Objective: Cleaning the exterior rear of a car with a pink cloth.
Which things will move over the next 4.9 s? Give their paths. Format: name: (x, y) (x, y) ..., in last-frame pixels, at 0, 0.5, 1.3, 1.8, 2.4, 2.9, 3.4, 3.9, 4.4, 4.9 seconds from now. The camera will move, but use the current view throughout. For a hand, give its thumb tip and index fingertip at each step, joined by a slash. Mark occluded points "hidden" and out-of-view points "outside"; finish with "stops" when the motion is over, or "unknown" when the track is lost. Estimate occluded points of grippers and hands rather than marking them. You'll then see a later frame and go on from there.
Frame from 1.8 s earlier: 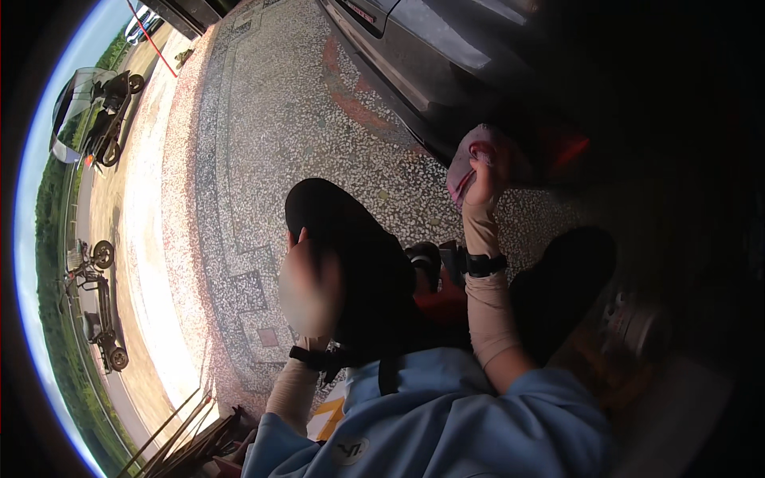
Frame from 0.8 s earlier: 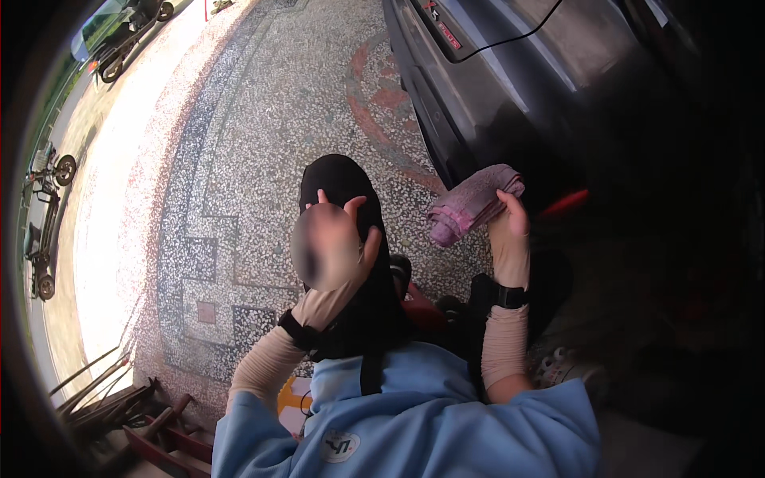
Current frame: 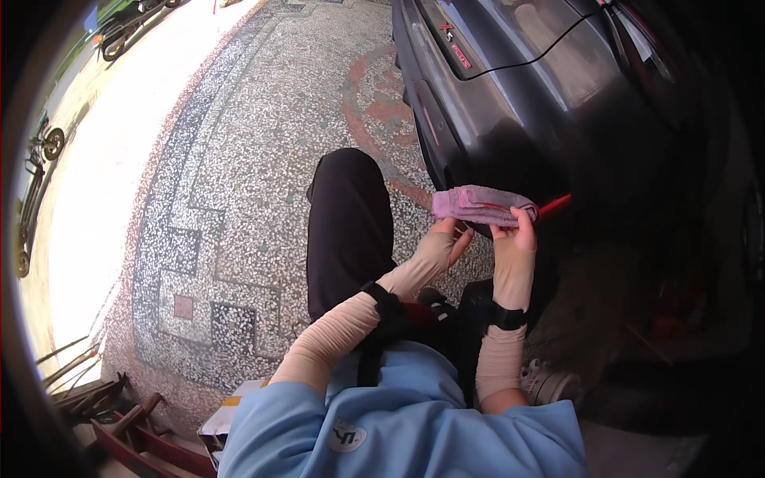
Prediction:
pink cloth: (482, 206) (444, 209) (456, 139) (429, 87) (430, 88) (463, 161) (430, 92) (420, 74) (456, 158) (464, 198)
left hand: (470, 236)/(464, 224) (463, 248)/(468, 239) (478, 167)/(460, 139) (452, 102)/(435, 85) (451, 108)/(439, 89) (491, 205)/(475, 174) (461, 115)/(433, 98) (437, 95)/(421, 85) (478, 190)/(479, 171) (469, 224)/(464, 208)
right hand: (520, 209)/(510, 202) (459, 220)/(470, 204) (504, 204)/(501, 197) (469, 297)/(465, 295) (466, 291)/(460, 290) (456, 292)/(451, 290) (458, 297)/(454, 295) unknown

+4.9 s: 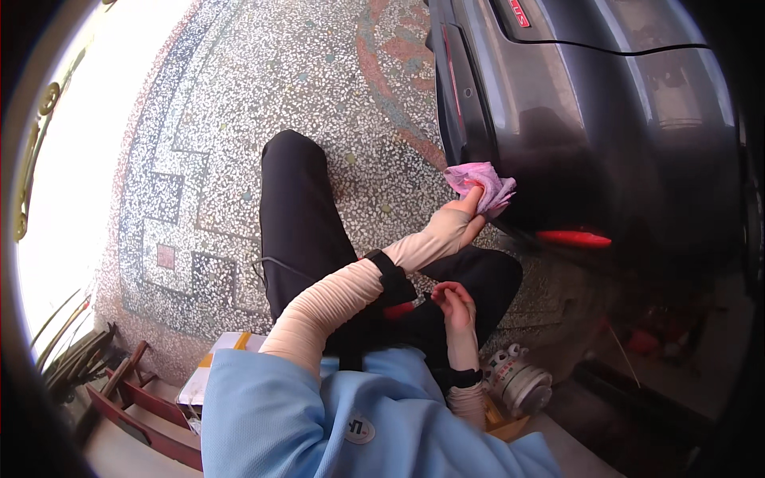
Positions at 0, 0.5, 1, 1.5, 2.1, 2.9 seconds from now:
pink cloth: (480, 186) (417, 142) (428, 106) (436, 150) (446, 174) (437, 106)
left hand: (479, 220)/(479, 198) (422, 148)/(423, 146) (439, 137)/(449, 125) (456, 164)/(459, 164) (443, 187)/(455, 177) (454, 131)/(456, 115)

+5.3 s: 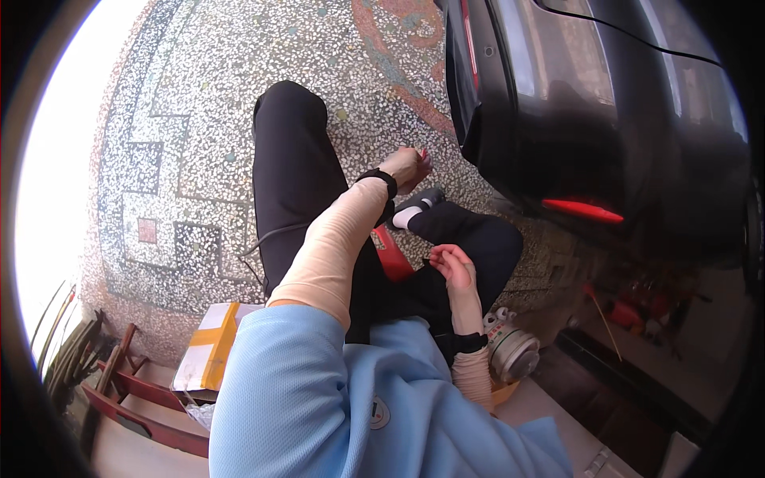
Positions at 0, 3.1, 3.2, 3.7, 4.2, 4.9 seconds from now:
pink cloth: (424, 160) (475, 116) (459, 105) (421, 43) (377, 7) (426, 68)
left hand: (389, 166)/(384, 155) (453, 123)/(449, 118) (463, 125)/(458, 117) (417, 43)/(414, 44) (387, 14)/(385, 4) (432, 75)/(441, 63)

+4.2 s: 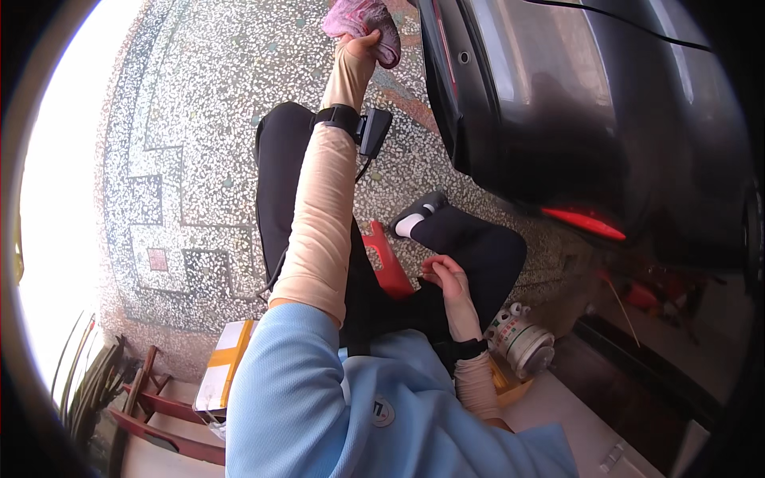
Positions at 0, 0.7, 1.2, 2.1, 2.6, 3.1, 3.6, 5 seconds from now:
pink cloth: (363, 24) (418, 85) (417, 83) (429, 59) (469, 232) (369, 152) (410, 120) (383, 82)
left hand: (374, 31)/(372, 19) (424, 93)/(434, 78) (426, 87)/(428, 77) (427, 99)/(435, 94) (455, 232)/(455, 237) (375, 171)/(373, 166) (435, 121)/(439, 125) (411, 88)/(425, 88)
right hand: (434, 263)/(427, 261) (431, 258)/(424, 257) (432, 258)/(425, 257) (431, 257)/(424, 257) (430, 258)/(423, 256) (407, 252)/(399, 251) (409, 248)/(403, 249) (420, 267)/(412, 266)

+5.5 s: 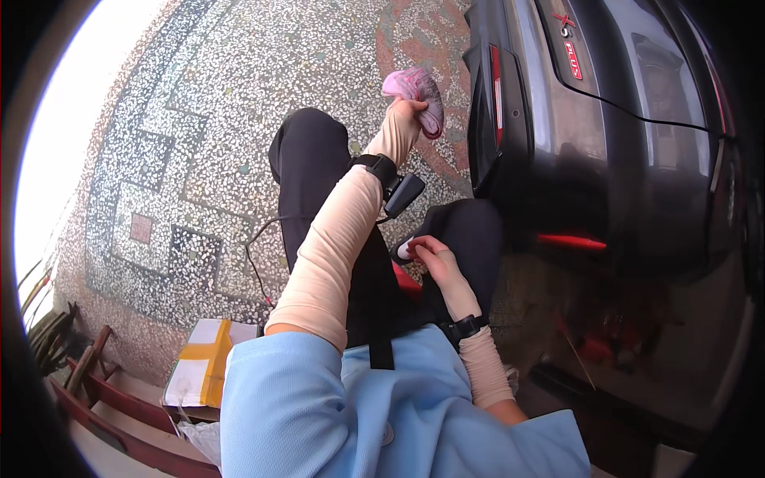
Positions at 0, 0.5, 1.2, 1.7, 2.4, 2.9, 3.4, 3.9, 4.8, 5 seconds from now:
pink cloth: (416, 97) (342, 97) (270, 136) (286, 151) (274, 140) (284, 110) (281, 92) (290, 51) (387, 1) (369, 14)
red plastic stool: (405, 280) (405, 280) (405, 280) (352, 250) (324, 234) (324, 197) (315, 160) (282, 143) (320, 118) (320, 118)
left hand: (425, 104)/(422, 91) (342, 107)/(340, 99) (273, 139)/(272, 135) (296, 151)/(285, 150) (295, 147)/(283, 137) (284, 123)/(280, 116) (281, 99)/(279, 96) (286, 61)/(291, 56) outside outside/(360, 0)
right hand: (416, 249)/(409, 246) (362, 260)/(359, 258) (342, 266)/(342, 265) (345, 250)/(358, 259) (355, 290)/(360, 284) (300, 240)/(308, 235) (282, 167)/(289, 172) (242, 152)/(258, 158) (420, 50)/(392, 25) (431, 52)/(403, 27)

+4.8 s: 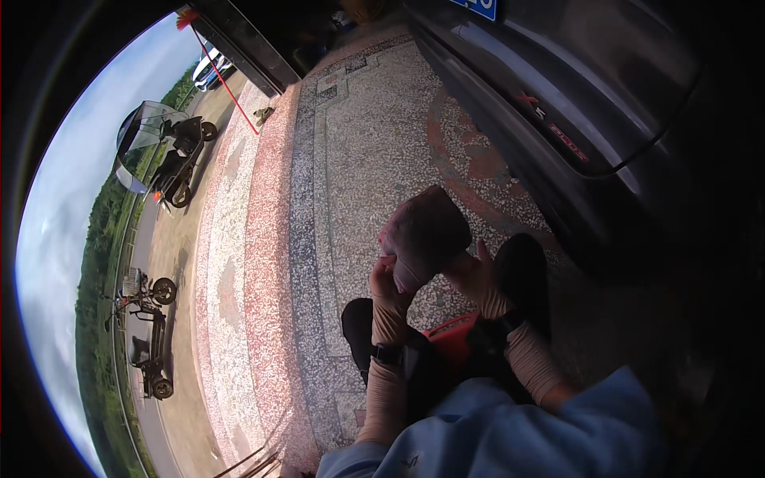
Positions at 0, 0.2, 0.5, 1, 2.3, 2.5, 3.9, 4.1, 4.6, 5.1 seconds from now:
pink cloth: (424, 235) (425, 262) (428, 257) (451, 264) (482, 106) (496, 111) (530, 152) (559, 179) (630, 239) (521, 110)
left hand: (390, 259)/(409, 246) (392, 275)/(410, 263) (384, 282)/(405, 267) (433, 289)/(435, 265) (506, 128)/(497, 118) (518, 136)/(512, 121) (546, 176)/(544, 159) (570, 218)/(573, 200) (622, 265)/(634, 252) (553, 157)/(548, 126)
right hand: (477, 241)/(445, 244) (484, 238)/(452, 239) (482, 233)/(451, 235) (490, 242)/(463, 245) (502, 277)/(489, 278) (503, 273)/(491, 274) (493, 278)/(484, 277) (495, 298)/(490, 291) (487, 285)/(483, 273) (496, 284)/(488, 275)

